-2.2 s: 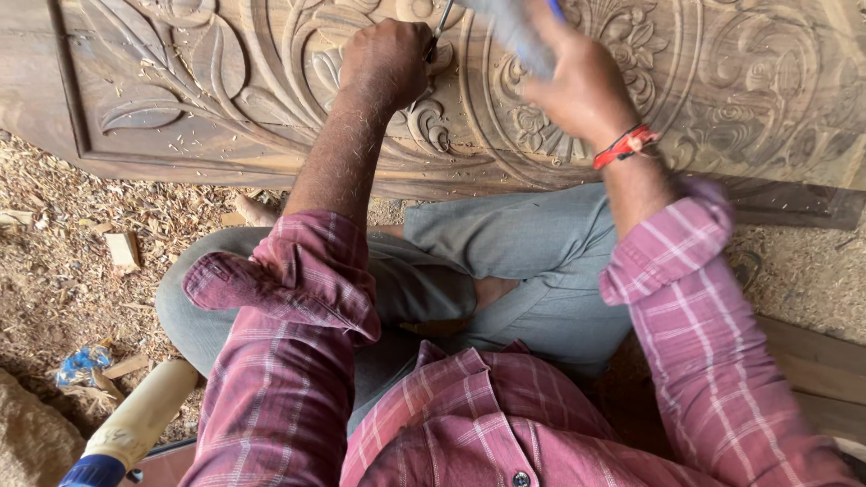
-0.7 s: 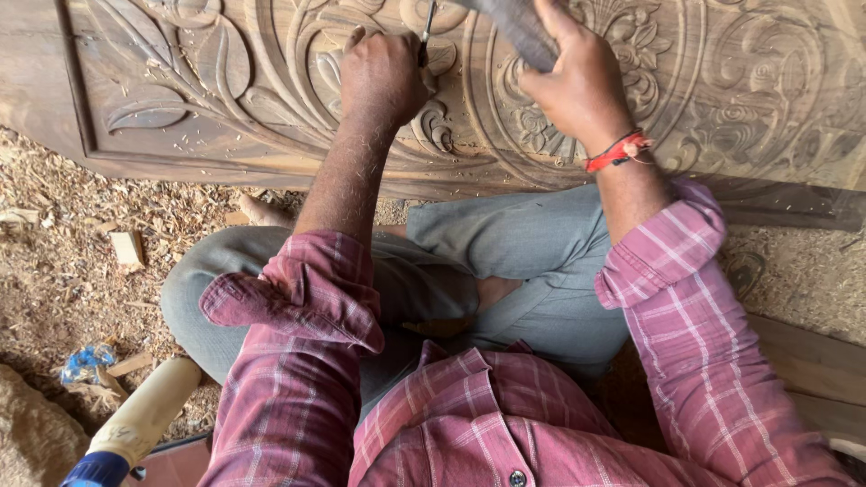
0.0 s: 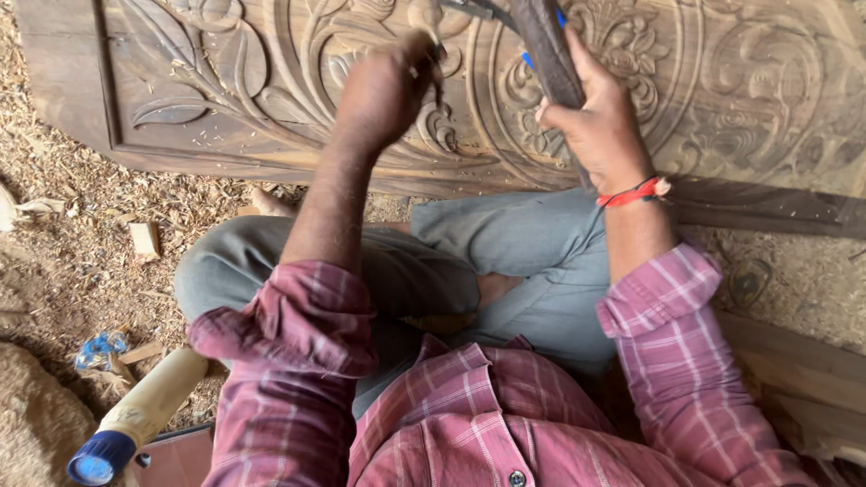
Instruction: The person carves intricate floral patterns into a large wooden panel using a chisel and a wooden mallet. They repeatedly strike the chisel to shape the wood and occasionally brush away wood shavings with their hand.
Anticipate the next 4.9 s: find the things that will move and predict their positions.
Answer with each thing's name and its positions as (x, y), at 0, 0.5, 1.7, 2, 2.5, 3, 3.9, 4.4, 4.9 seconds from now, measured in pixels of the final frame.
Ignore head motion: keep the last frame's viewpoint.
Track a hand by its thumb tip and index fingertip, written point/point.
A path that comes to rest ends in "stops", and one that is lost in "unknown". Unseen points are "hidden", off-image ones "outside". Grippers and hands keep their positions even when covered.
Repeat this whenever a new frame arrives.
thin metal chisel: (437, 68) (414, 66) (423, 70) (426, 67) (410, 66) (422, 70) (430, 69) (430, 66) (431, 55)
dark wooden stick mallet: (552, 61) (542, 82) (523, 54) (512, 52) (518, 50) (521, 62) (496, 65) (531, 59) (553, 65)
left hand: (435, 68)/(428, 59) (413, 70)/(407, 64) (425, 78)/(417, 73) (424, 79)/(414, 70) (412, 65)/(409, 60) (422, 70)/(417, 66) (427, 79)/(419, 68) (422, 78)/(416, 70) (427, 59)/(422, 55)
right hand: (539, 115)/(561, 22) (528, 126)/(554, 53) (500, 89)/(511, 15) (496, 86)/(506, 14) (494, 75)/(504, 16) (497, 91)/(522, 13) (499, 98)/(512, 32) (510, 83)/(525, 38) (517, 70)/(530, 12)

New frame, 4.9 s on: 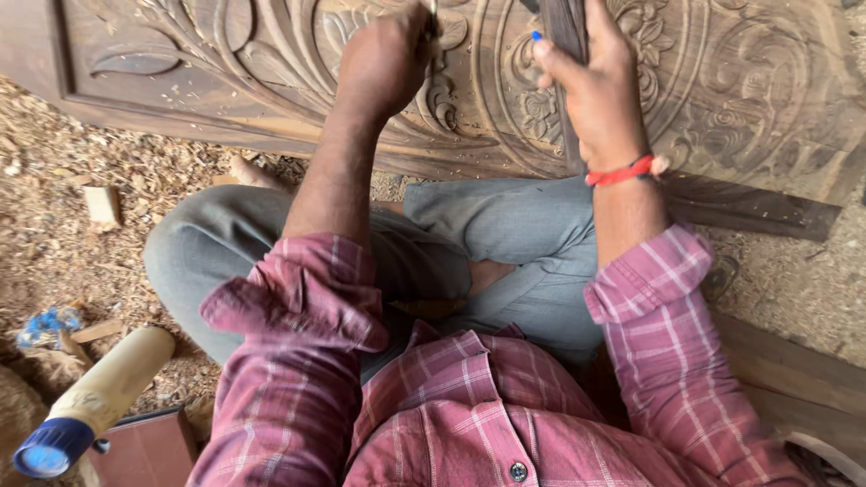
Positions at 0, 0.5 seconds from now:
thin metal chisel: (433, 27) (359, 62)
dark wooden stick mallet: (568, 47) (536, 115)
left hand: (430, 31)/(423, 26) (362, 65)/(352, 58)
right hand: (533, 49)/outside (519, 153)/(519, 121)

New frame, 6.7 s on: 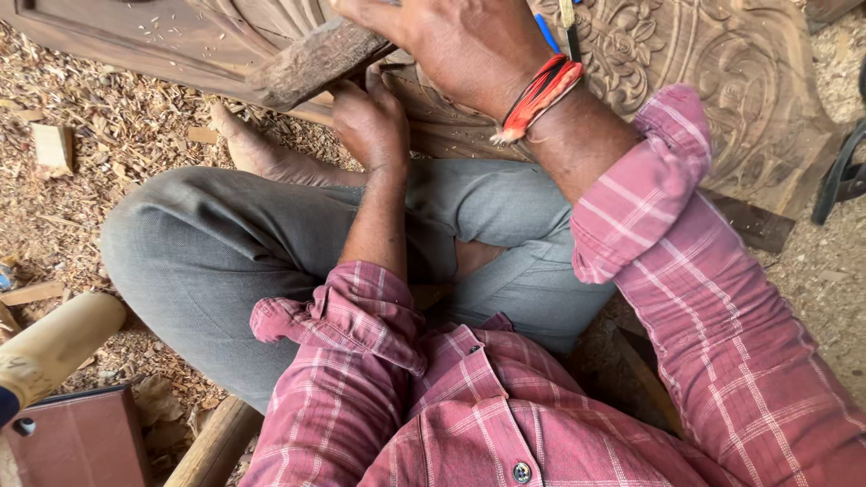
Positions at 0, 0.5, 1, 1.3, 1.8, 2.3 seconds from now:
dark wooden stick mallet: hidden hidden hidden (297, 77) (326, 72) (337, 80)
left hand: (371, 67)/(340, 72) (374, 69)/(340, 73) (378, 69)/(351, 77) (377, 71)/(362, 86) (379, 72)/(368, 88) (378, 71)/(370, 90)

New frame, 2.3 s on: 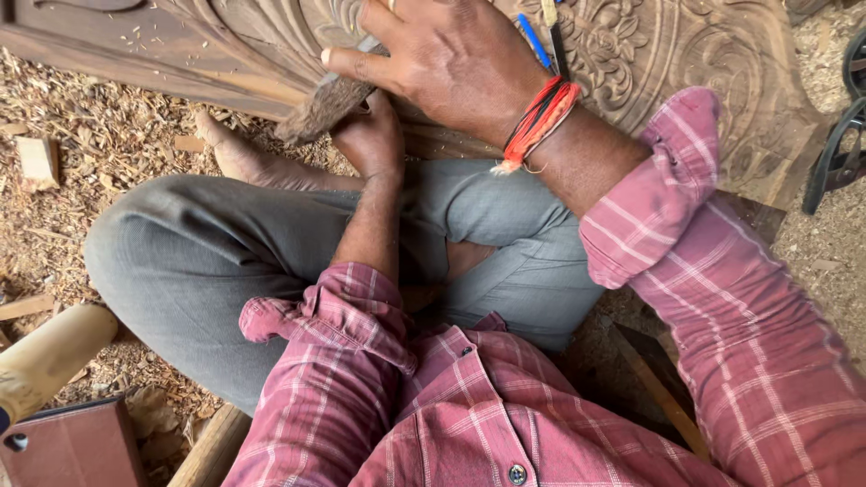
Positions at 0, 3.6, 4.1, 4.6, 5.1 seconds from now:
thin metal chisel: hidden hidden hidden (389, 24) (333, 15)
dark wooden stick mallet: (336, 95) hidden hidden (522, 11) (656, 52)
left hand: (373, 83)/(365, 102) (384, 27)/(375, 10) (370, 18)/(377, 10) (387, 17)/(383, 14) (343, 32)/(323, 14)

